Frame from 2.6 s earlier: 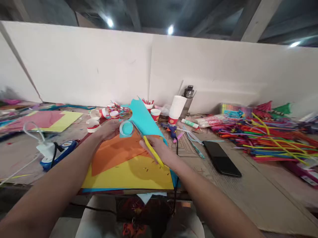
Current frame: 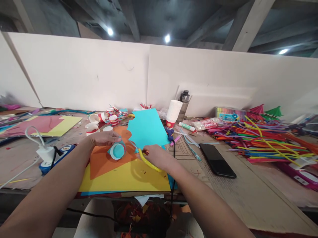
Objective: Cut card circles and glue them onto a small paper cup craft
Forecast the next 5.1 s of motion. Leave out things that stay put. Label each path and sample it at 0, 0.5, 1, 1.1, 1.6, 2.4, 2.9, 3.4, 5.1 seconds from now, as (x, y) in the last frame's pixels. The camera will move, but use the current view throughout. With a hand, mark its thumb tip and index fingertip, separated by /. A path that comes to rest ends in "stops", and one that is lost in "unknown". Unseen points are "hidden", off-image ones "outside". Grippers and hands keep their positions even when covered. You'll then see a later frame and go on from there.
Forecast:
turquoise card sheet with cut edge: (148, 129) (148, 129) (135, 110) (126, 102) (145, 100) (227, 115) (204, 124) (199, 126) (201, 128)
left hand: (122, 139)/(119, 144) (130, 126)/(128, 128) (121, 111)/(115, 114) (112, 106)/(107, 111) (122, 111)/(118, 114) (121, 112)/(123, 113) (120, 112)/(121, 113) (120, 109)/(116, 120) (109, 120)/(110, 120)

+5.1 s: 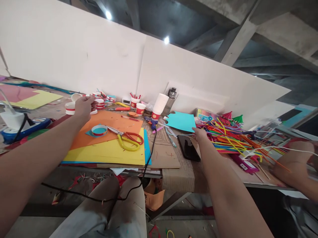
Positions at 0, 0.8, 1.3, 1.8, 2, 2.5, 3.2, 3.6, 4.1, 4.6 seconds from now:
yellow and red handled scissors: (125, 138) (125, 138) (125, 138) (125, 138) (125, 138) (125, 138) (125, 138) (126, 137) (138, 117) (139, 121)
turquoise card sheet with cut edge: (181, 122) (192, 118) (186, 119) stops
cut paper cup with turquoise card base: (98, 131) (98, 131) (98, 131) (98, 131) (98, 131) (98, 131) (98, 131) (98, 130) (113, 116) (124, 125)
left hand: (95, 99)/(95, 100) (103, 104)/(104, 106) (107, 102)/(106, 107) (107, 99)/(108, 107) (111, 102)/(113, 107) (107, 96)/(105, 109) (112, 108)/(108, 113) (98, 130)/(101, 127) (116, 111)/(116, 112) (127, 118)/(128, 121)
right hand: (193, 125)/(193, 127) (196, 120)/(196, 121) (171, 109)/(171, 111) (121, 116)/(122, 123) (123, 121)/(123, 126) (126, 123)/(125, 126) (128, 123)/(128, 127) (130, 142)/(127, 135) (130, 121)/(133, 116) (128, 118)/(135, 115)

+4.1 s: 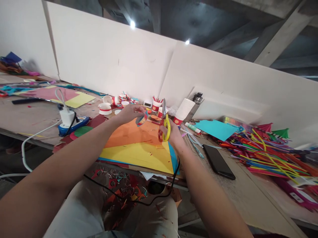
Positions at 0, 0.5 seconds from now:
cut paper cup with turquoise card base: (142, 120) (152, 130)
left hand: (144, 115)/(144, 116) (154, 123)/(155, 126)

